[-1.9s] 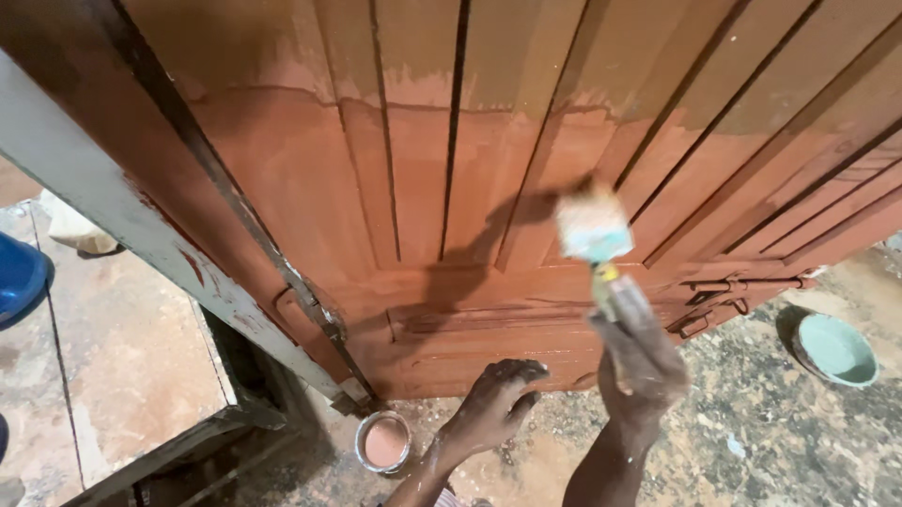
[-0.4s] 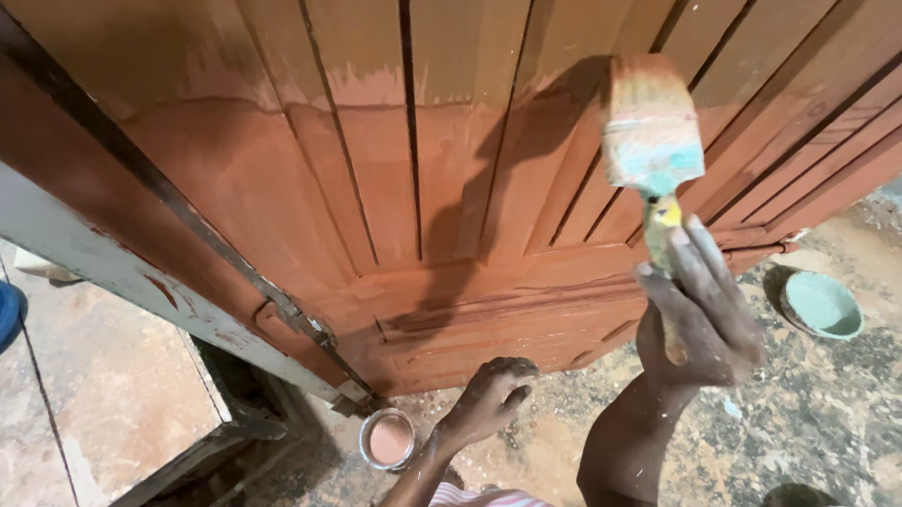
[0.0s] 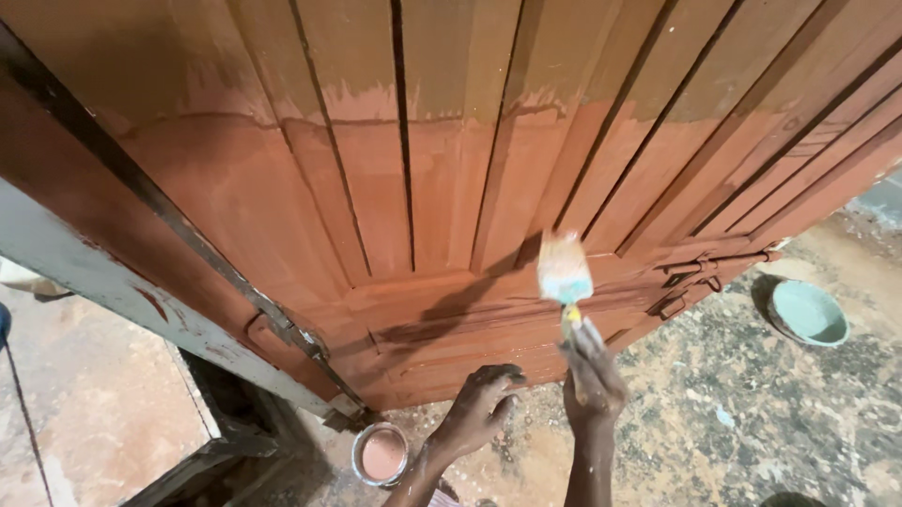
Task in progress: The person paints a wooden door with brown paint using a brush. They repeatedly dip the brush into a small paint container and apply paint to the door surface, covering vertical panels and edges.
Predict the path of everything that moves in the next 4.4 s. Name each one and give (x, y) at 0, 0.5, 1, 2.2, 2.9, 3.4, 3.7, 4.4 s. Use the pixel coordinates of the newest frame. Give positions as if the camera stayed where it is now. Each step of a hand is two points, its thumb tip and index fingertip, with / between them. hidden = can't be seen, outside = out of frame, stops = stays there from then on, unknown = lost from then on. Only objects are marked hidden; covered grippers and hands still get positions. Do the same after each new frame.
paintbrush with yellow handle: (568, 296) (566, 303) (623, 213) (673, 216) (491, 222) (508, 232) (505, 216) (504, 220)
left hand: (511, 402)/(522, 384) (521, 410)/(530, 393) (512, 403)/(520, 382) (508, 401)/(514, 381) (497, 390)/(499, 371) (508, 398)/(515, 379) stops
right hand: (568, 341)/(561, 336) (575, 354)/(568, 343) (600, 274)/(601, 271) (697, 270)/(688, 262) (498, 294)/(489, 290) (518, 296)/(504, 292) (515, 288)/(503, 287) (516, 288)/(505, 288)

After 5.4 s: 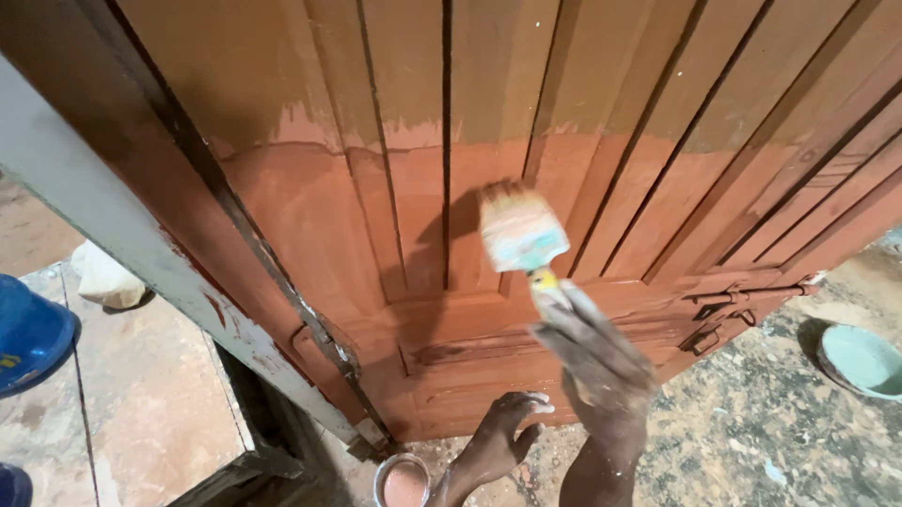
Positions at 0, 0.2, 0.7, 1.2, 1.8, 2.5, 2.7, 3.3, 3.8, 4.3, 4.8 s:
paintbrush with yellow handle: (536, 263) (593, 240) (602, 247) (587, 280) (629, 237) (676, 256) (666, 234) (702, 219) (637, 245) (742, 252) (744, 241)
right hand: (559, 325)/(542, 322) (596, 314)/(584, 312) (602, 320)/(594, 320) (592, 333)/(582, 327) (622, 309)/(612, 307) (669, 305)/(667, 305) (673, 310)/(672, 308) (685, 281)/(684, 278) (630, 308)/(623, 307) (732, 313)/(738, 314) (723, 303)/(732, 303)

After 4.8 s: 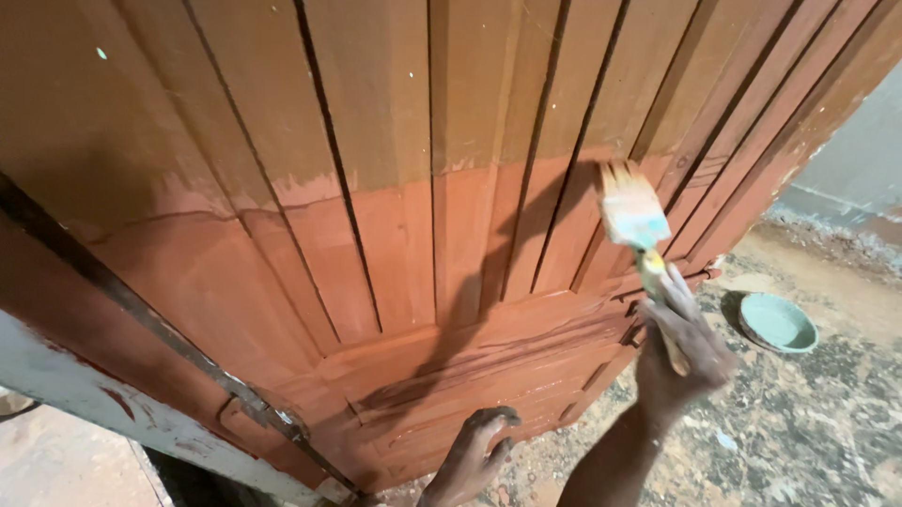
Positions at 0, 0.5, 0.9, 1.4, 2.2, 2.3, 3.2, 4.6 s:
paintbrush with yellow handle: (643, 242) (569, 318) (618, 236) (564, 336) (437, 402) (477, 376) (554, 354) (567, 338)
left hand: (507, 444)/(511, 424) (511, 444)/(514, 423) (506, 447)/(510, 426) (506, 453)/(511, 435) (501, 468)/(501, 445) stops
right hand: (637, 300)/(643, 299) (586, 348)/(590, 336) (623, 299)/(635, 290) (580, 368)/(587, 354) (477, 436)/(476, 424) (503, 419)/(507, 406) (564, 391)/(562, 388) (568, 377)/(570, 377)

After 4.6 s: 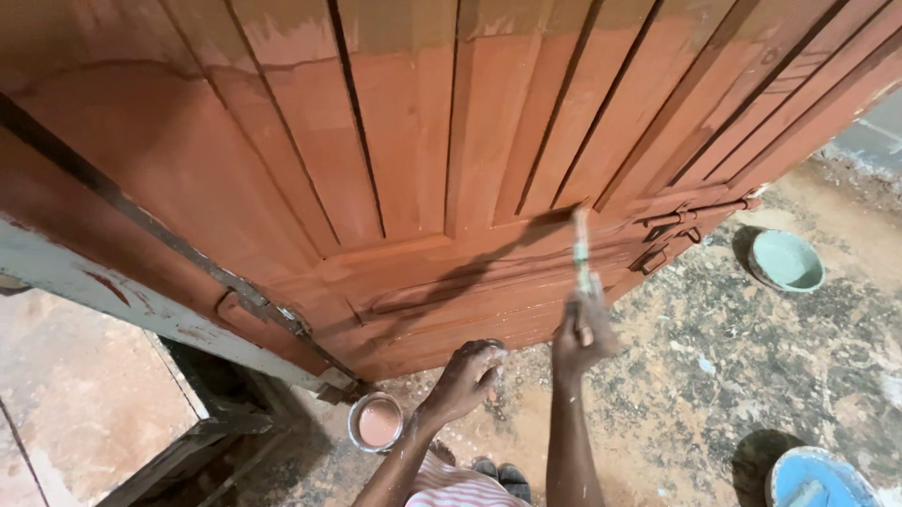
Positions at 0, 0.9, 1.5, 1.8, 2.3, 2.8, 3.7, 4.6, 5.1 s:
paintbrush with yellow handle: (581, 259) (619, 198) (611, 260) (461, 311) (611, 287) (458, 318) (452, 301) (401, 312) (300, 346)
left hand: (494, 371)/(503, 355) (511, 372)/(517, 355) (504, 370)/(511, 354) (507, 374)/(513, 352) (500, 371)/(508, 358) (485, 373)/(492, 361) (468, 369)/(469, 351) (353, 380)/(358, 357) (339, 401)/(339, 379)
right hand: (575, 299)/(577, 298) (616, 263)/(622, 262) (585, 307)/(586, 302) (490, 344)/(490, 337) (592, 319)/(597, 313) (474, 361)/(474, 354) (460, 350)/(457, 339) (399, 353)/(401, 346) (323, 377)/(318, 367)

